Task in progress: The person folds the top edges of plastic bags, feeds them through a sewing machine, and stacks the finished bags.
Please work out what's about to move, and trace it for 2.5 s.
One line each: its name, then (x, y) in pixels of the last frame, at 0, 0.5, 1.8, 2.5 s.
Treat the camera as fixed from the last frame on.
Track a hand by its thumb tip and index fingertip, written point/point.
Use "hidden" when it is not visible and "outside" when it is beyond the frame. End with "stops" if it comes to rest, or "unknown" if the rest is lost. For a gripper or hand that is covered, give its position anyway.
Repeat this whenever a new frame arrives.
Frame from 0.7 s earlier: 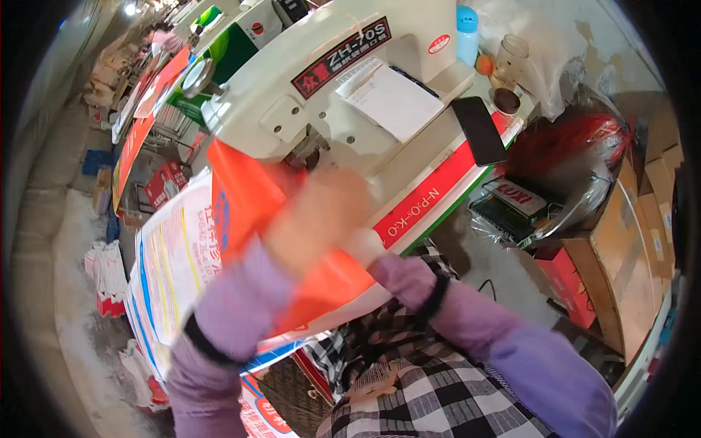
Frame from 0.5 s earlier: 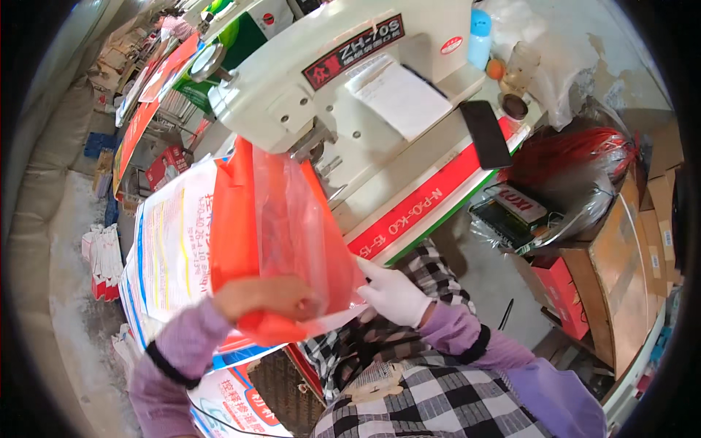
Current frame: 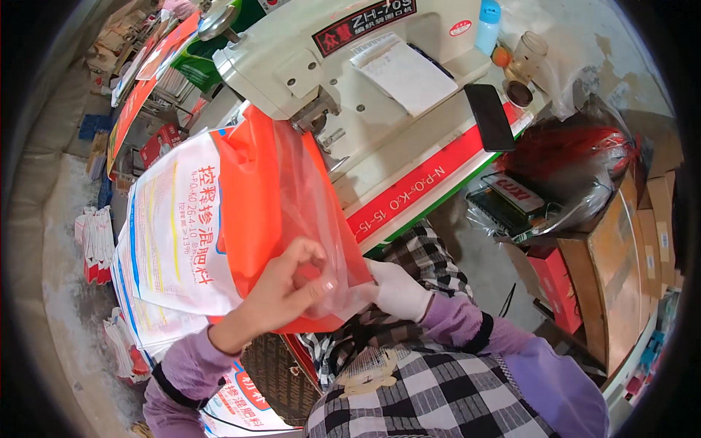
white and orange printed plastic bag with clear liner: (235, 221) (235, 218) (220, 177) (190, 181)
left hand: (335, 281)/(329, 267) (305, 289)/(299, 282) (259, 259)/(260, 239) (97, 144)/(99, 164)
right hand: (359, 287)/(344, 266) (360, 287)/(347, 282) (331, 206)/(329, 164) (302, 247)/(325, 245)

